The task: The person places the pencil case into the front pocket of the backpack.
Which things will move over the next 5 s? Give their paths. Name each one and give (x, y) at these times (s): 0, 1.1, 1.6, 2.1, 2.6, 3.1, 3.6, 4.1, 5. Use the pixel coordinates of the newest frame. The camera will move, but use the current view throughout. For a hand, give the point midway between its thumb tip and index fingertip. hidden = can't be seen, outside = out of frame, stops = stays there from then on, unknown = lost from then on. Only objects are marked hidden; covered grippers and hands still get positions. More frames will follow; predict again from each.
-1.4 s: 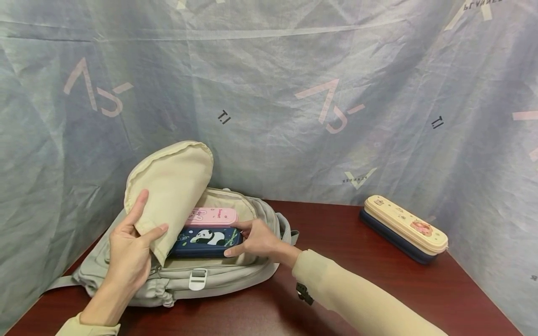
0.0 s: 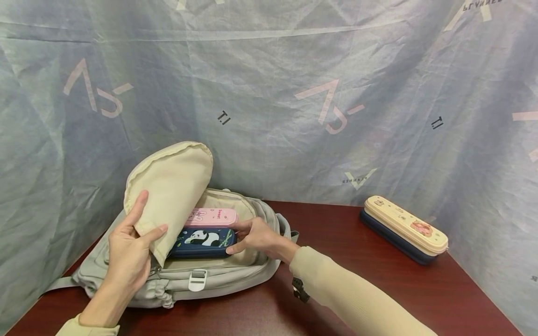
right hand: (226, 240) (223, 243) (230, 237) (257, 229) (296, 234) (332, 238) (358, 240) (377, 239) (417, 236)

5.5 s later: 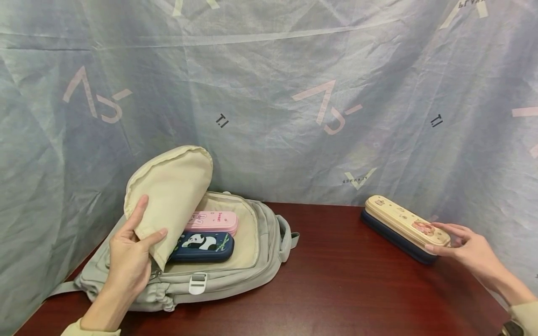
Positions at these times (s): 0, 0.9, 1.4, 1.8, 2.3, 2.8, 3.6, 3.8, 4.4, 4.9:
cream cartoon pencil case: (407, 222) (407, 222) (405, 224) (404, 224) (402, 227) (388, 228) (360, 228) (354, 227) (340, 227) (327, 225)
right hand: (430, 234) (433, 235) (431, 232) (434, 236) (430, 234) (418, 233) (389, 231) (385, 231) (371, 229) (357, 226)

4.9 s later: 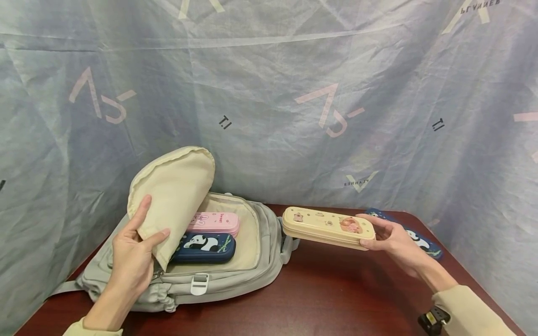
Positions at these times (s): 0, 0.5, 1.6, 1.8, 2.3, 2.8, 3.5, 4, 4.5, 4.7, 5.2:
cream cartoon pencil case: (329, 227) (314, 223) (276, 219) (269, 218) (248, 216) (237, 215) (229, 214) (222, 214) (216, 213) (215, 215) (211, 213)
right hand: (358, 229) (343, 225) (306, 217) (297, 216) (274, 214) (263, 211) (255, 210) (248, 210) (242, 210) (243, 211) (239, 209)

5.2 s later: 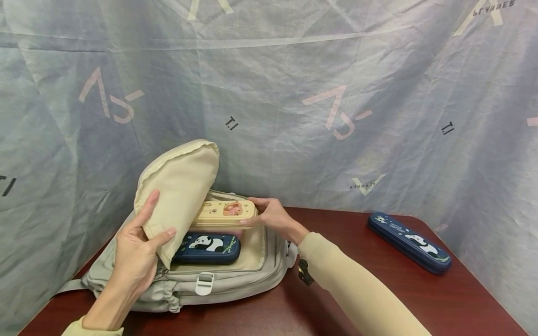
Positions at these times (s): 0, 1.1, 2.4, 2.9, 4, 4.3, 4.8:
right hand: (244, 210) (230, 210) (233, 213) (247, 216) (347, 246) (373, 254) (401, 259)

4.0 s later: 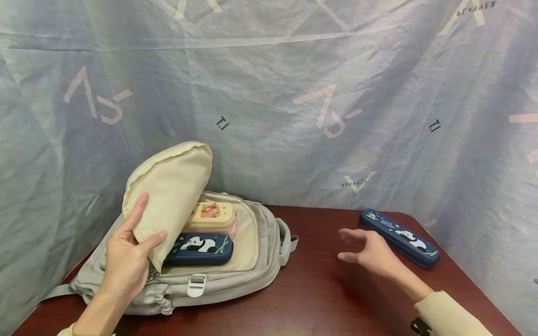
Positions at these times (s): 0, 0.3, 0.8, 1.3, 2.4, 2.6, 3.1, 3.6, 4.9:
navy panda pencil case: (400, 237) (400, 237) (400, 237) (400, 237) (396, 237) (392, 238) (386, 240) (376, 247) (367, 248)
right hand: (339, 243) (364, 250) (391, 254) (406, 250) (418, 246) (414, 247) (411, 249) (400, 251) (398, 252)

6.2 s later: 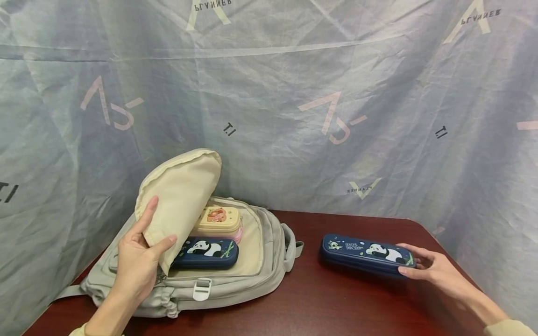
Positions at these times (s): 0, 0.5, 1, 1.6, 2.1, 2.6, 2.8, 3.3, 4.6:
navy panda pencil case: (367, 255) (355, 247) (329, 243) (298, 242) (274, 242) (255, 240) (247, 240) (227, 241) (209, 243)
right hand: (400, 256) (388, 247) (364, 242) (330, 241) (306, 239) (286, 237) (277, 236) (258, 236) (238, 239)

